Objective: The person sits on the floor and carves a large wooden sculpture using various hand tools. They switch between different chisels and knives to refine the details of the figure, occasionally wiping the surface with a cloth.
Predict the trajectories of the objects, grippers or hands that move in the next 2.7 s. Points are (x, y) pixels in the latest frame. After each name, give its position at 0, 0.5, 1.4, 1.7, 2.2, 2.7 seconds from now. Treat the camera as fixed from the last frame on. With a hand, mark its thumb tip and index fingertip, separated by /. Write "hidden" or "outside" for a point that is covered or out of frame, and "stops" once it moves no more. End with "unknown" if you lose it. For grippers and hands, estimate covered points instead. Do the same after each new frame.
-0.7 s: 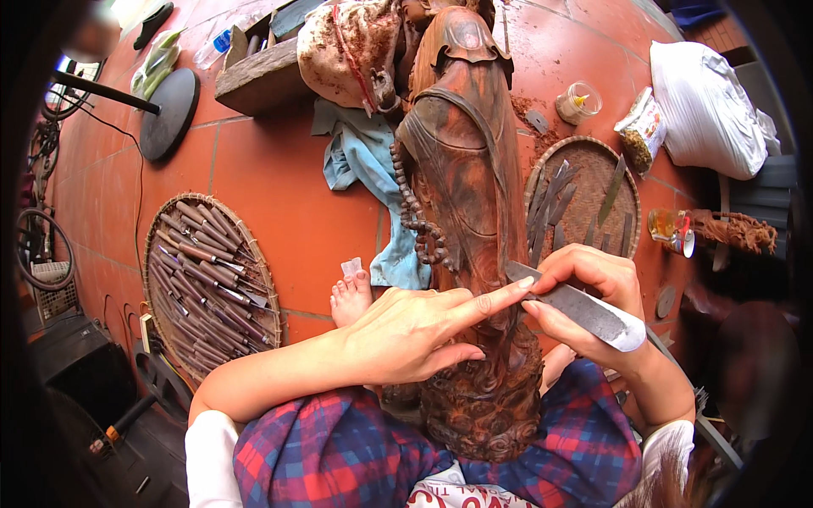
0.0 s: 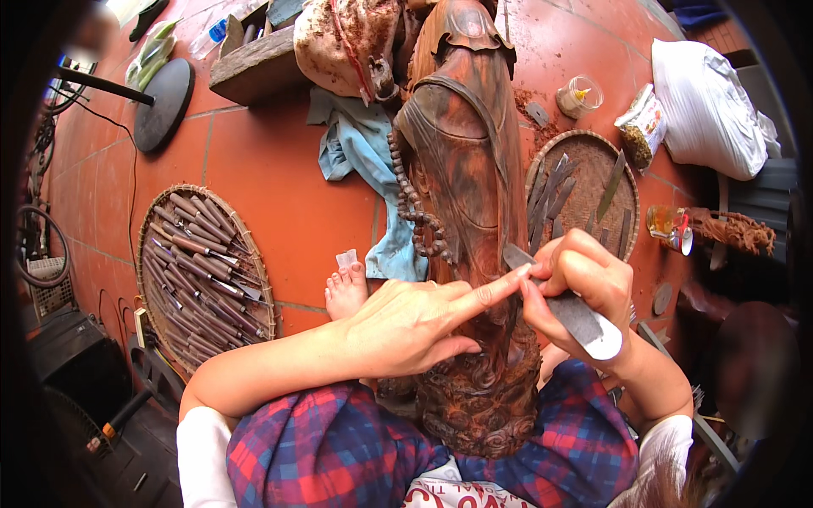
flat metal carving blade: (564, 302) (565, 291) (578, 290) (582, 276) (570, 276) (574, 294)
left hand: (467, 351)/(519, 269) (466, 340)/(520, 258) (472, 346)/(530, 265) (478, 352)/(528, 269) (483, 348)/(535, 270) (477, 377)/(541, 309)
right hand: (529, 282)/(554, 288) (530, 267)/(556, 277) (535, 268)/(562, 277) (544, 263)/(570, 277) (550, 262)/(572, 274) (558, 283)/(577, 286)

